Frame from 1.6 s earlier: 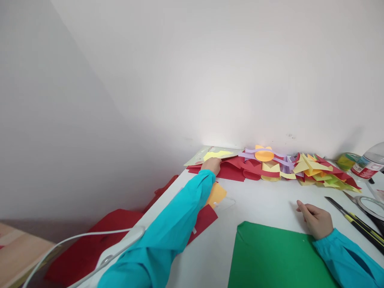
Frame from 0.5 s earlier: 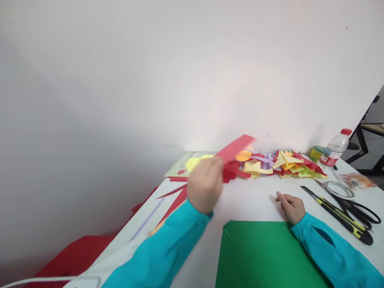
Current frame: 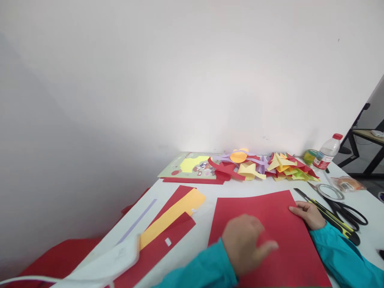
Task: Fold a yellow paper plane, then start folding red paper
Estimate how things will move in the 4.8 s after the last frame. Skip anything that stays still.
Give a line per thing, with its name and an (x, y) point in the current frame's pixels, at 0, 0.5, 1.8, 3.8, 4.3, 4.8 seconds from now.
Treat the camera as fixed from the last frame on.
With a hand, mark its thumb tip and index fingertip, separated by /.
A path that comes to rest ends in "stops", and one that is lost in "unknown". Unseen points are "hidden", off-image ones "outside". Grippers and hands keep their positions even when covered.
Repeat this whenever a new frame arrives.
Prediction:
red paper sheet: (267, 236) (266, 234) (266, 235) (263, 231) (257, 222) (253, 222)
left hand: (273, 241)/(261, 232) (242, 184)/(240, 178) (256, 191)/(254, 186) (243, 266)/(247, 256) (222, 244)/(232, 235) (225, 222)/(223, 218)

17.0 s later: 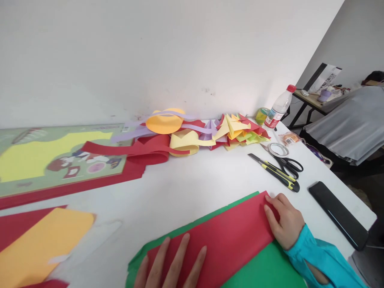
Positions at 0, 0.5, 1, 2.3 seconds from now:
red paper sheet: (219, 244) (222, 244) (228, 245) (221, 249)
right hand: (267, 205)/(265, 196) (246, 240)/(247, 211) (244, 250)/(241, 216) unknown

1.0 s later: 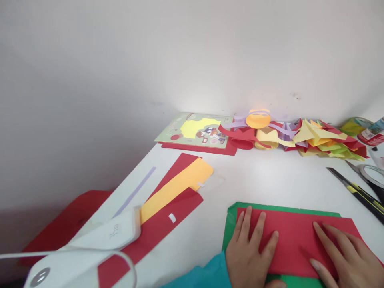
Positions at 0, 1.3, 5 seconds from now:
red paper sheet: (297, 242) (298, 240) (291, 230)

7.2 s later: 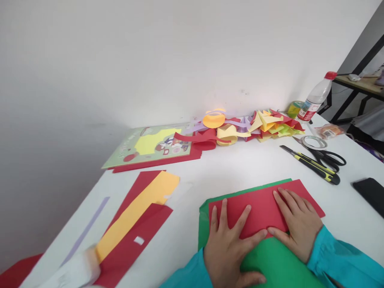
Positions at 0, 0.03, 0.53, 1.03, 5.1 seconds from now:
left hand: (265, 287)/(264, 230) outside/(265, 230) (261, 253)/(271, 233) (263, 253)/(274, 237) unknown

